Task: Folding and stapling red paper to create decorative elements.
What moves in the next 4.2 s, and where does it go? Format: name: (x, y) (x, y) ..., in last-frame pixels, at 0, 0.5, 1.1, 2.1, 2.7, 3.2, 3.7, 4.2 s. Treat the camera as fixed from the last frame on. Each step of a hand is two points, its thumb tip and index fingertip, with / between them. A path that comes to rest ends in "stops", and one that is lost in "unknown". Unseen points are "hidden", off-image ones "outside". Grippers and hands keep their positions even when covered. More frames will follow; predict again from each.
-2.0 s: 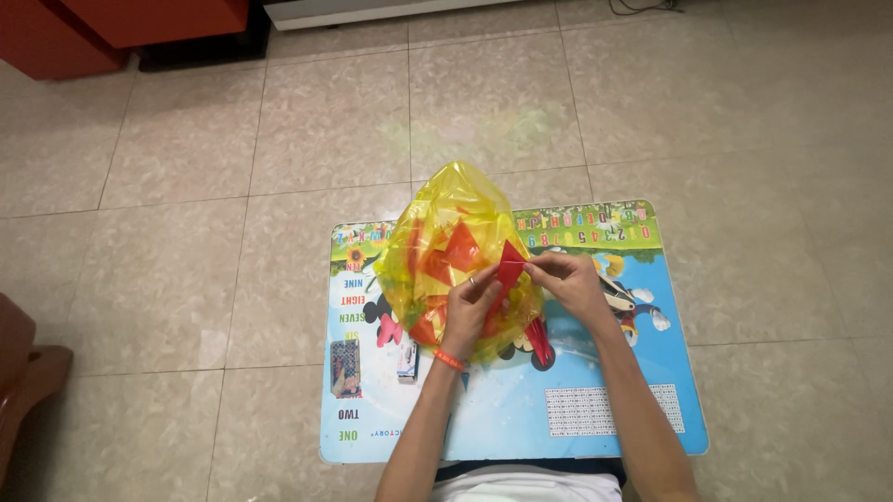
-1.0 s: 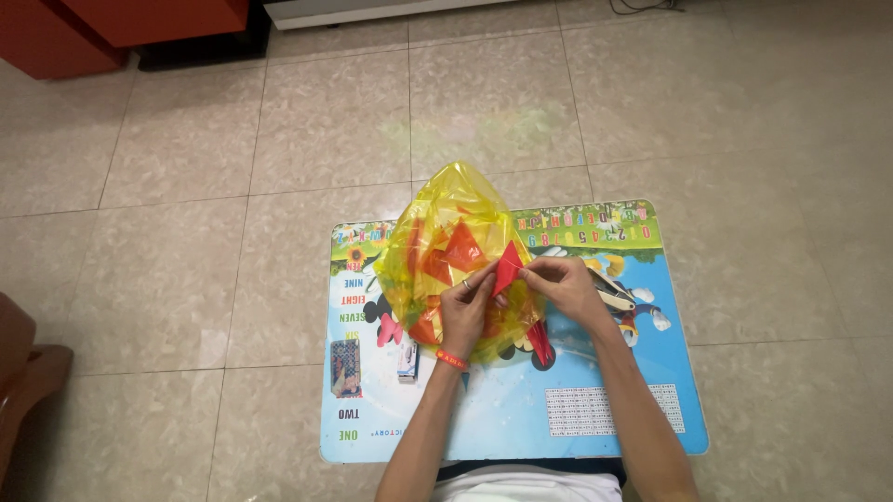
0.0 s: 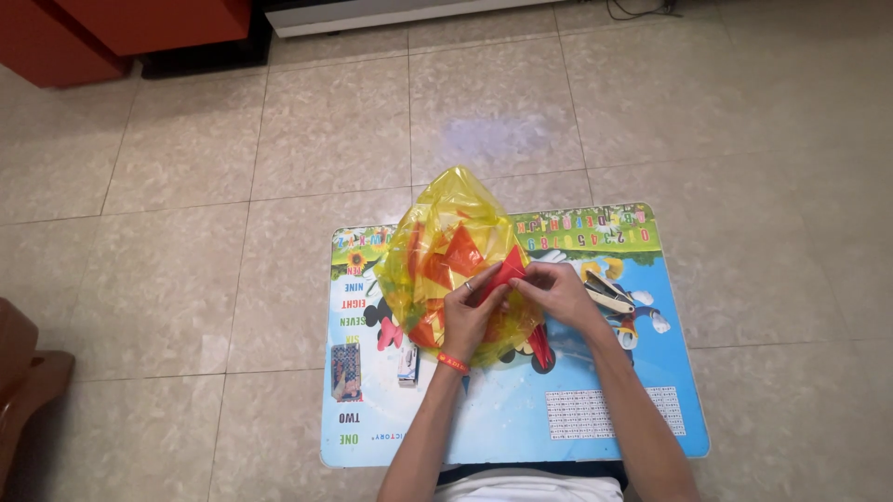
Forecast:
left hand: (505, 290)/(499, 264) (504, 289)/(499, 262) (505, 291)/(499, 264) (503, 288)/(496, 262) (503, 288)/(496, 262) (503, 288)/(496, 262) (493, 285)/(494, 275) (486, 280)/(488, 274)

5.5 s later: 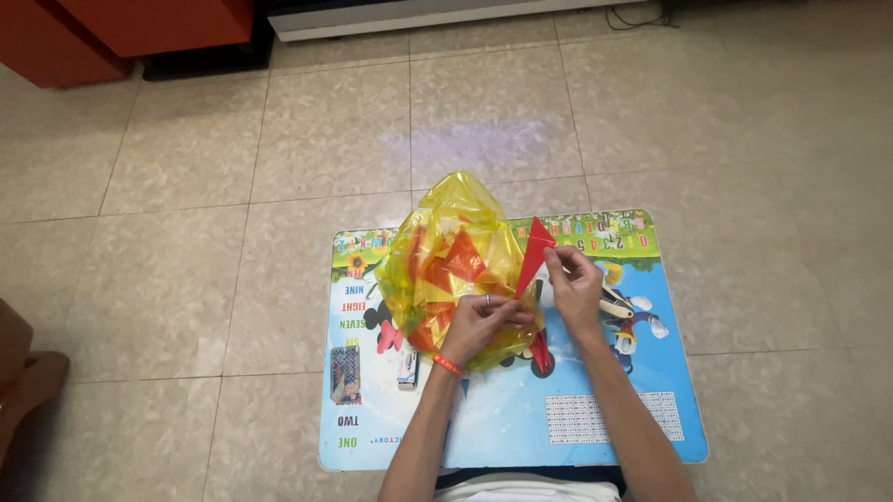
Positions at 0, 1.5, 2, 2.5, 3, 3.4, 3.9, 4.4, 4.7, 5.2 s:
red paper piece: (534, 254) (490, 276) (502, 292) (500, 299) (482, 286) (498, 273) (512, 266) (518, 265) stops
left hand: (514, 303)/(524, 307) (492, 286)/(478, 264) (493, 285)/(492, 267) (485, 281)/(490, 272) (471, 285)/(475, 280) (481, 282)/(482, 276) (490, 271)/(494, 262) (495, 279)/(494, 264) (494, 284)/(493, 272) (506, 295)/(498, 285)
right hand: (545, 250)/(544, 256) (500, 286)/(504, 267) (509, 281)/(507, 263) (504, 294)/(509, 279) (495, 303)/(494, 292) (510, 287)/(507, 271) (514, 280)/(534, 267) (517, 279)/(547, 226) (512, 286)/(543, 230) (538, 273)/(545, 242)

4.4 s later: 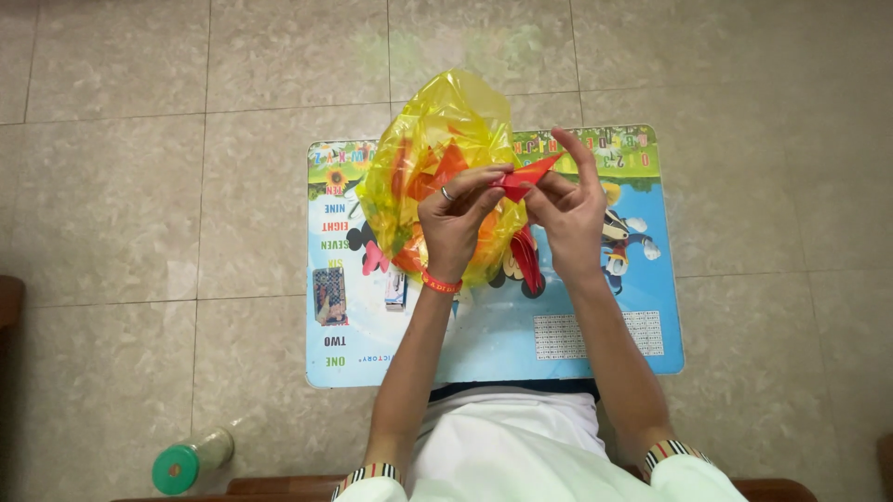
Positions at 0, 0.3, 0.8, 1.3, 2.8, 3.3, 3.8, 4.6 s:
red paper piece: (527, 176) (529, 179) (530, 181) (539, 199) (541, 184) (535, 196) (540, 191) (530, 199)
left hand: (500, 192)/(500, 174) (499, 197)/(499, 183) (513, 210)/(506, 198) (523, 229)/(518, 214) (518, 220)/(512, 195) (506, 214)/(501, 200) (498, 208)/(498, 197) (487, 211)/(493, 200)
right hand: (525, 192)/(561, 131) (518, 200)/(555, 135) (547, 186)/(554, 150) (543, 206)/(533, 215) (537, 204)/(534, 203) (527, 218)/(519, 207) (526, 214)/(522, 201) (517, 233)/(523, 220)

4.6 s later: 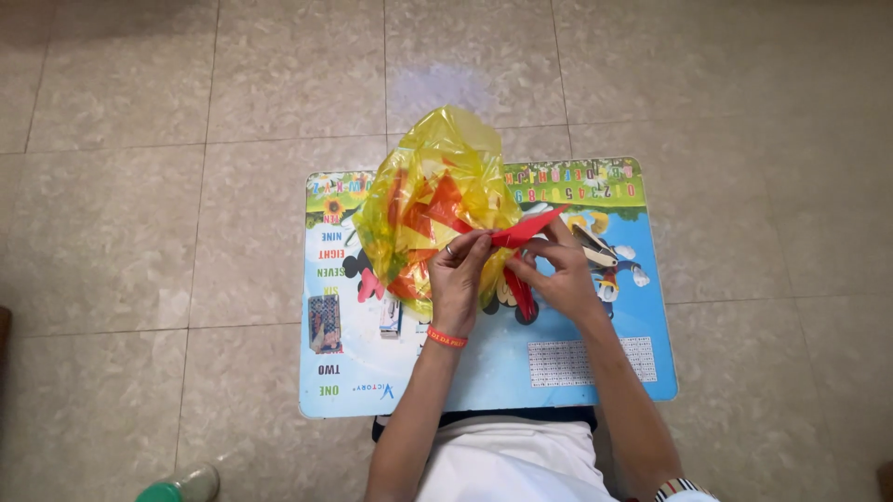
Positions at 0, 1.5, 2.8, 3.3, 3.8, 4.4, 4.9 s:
red paper piece: (523, 229) (533, 227) (558, 238) (557, 226) (567, 228) stops
cream and black stapler: (596, 250) (556, 259) (562, 265) (562, 254) (567, 255) stops
left hand: (482, 240)/(487, 230) (494, 238)/(497, 228) (522, 257)/(523, 240) (518, 238)/(521, 223) (526, 253)/(532, 237) (530, 262)/(537, 244) (535, 268)/(541, 252)
right hand: (512, 261)/(517, 249) (534, 270)/(538, 233) (539, 269)/(538, 244) (544, 262)/(550, 231) (548, 263)/(550, 236) (551, 262)/(550, 243) (554, 264)/(550, 249)

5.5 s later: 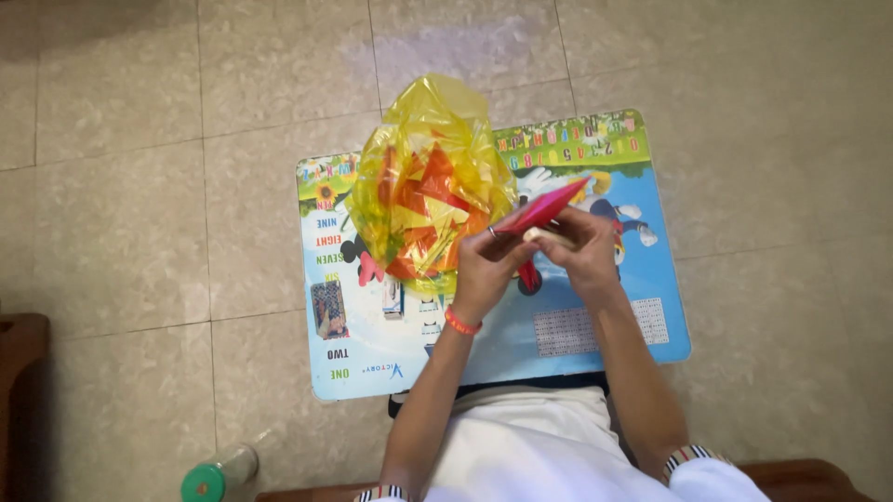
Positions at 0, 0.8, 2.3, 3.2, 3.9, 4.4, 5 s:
red paper piece: (544, 208) (545, 213) (547, 228) (559, 228) (494, 232) (494, 225) (521, 230)
cream and black stapler: (553, 234) (548, 241) (549, 261) (559, 251) (608, 213) (595, 222) (604, 217)
left hand: (536, 246)/(529, 209) (505, 242)/(500, 220) (540, 280)/(525, 206) (543, 259)/(539, 217) (470, 240)/(468, 225) (473, 232)/(474, 220) (487, 234)/(495, 219)
right hand: (536, 240)/(533, 213) (527, 243)/(526, 221) (541, 270)/(538, 228) (557, 256)/(550, 229) (585, 218)/(597, 201) (569, 226)/(584, 202) (503, 265)/(501, 243)

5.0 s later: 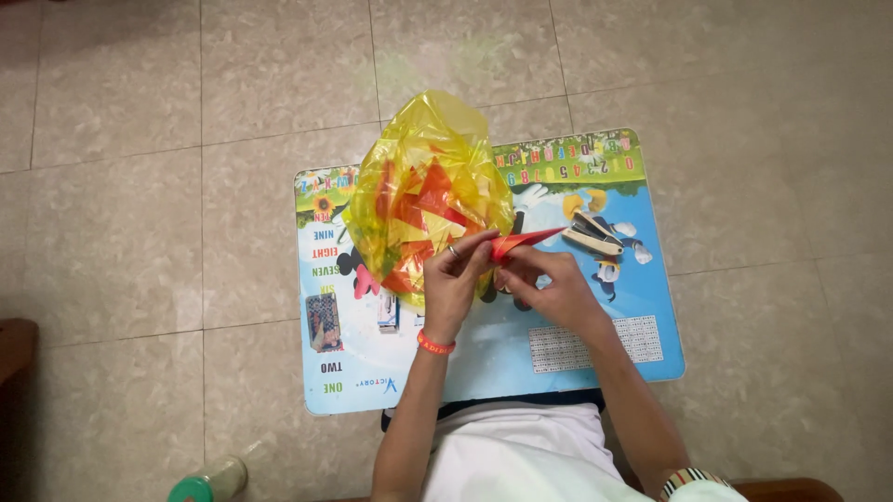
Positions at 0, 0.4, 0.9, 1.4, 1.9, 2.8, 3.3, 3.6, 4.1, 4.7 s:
red paper piece: (520, 243) (534, 243) (536, 251) (525, 252) (583, 222) (573, 221) (554, 217) (557, 218) (550, 220) (537, 224)
stack of folded red paper petals: (522, 284) (522, 284) (522, 284) (522, 284) (517, 257) (554, 266) (550, 250) (548, 249) (555, 261) (556, 257)
left hand: (486, 247)/(494, 232) (505, 264)/(509, 241) (504, 266)/(510, 249) (508, 263)/(510, 245) (511, 267)/(496, 249) (519, 255)/(523, 245) (531, 263)/(536, 225) (537, 265)/(535, 220) (521, 250)/(523, 233) (504, 237)/(509, 226)
right hand: (502, 278)/(501, 256) (521, 267)/(513, 263) (524, 279)/(516, 269) (535, 270)/(535, 254) (573, 245)/(589, 222) (580, 233)/(573, 223) (537, 256)/(545, 232) (541, 255)/(548, 232) (539, 266)/(540, 237) (542, 269)/(549, 245)

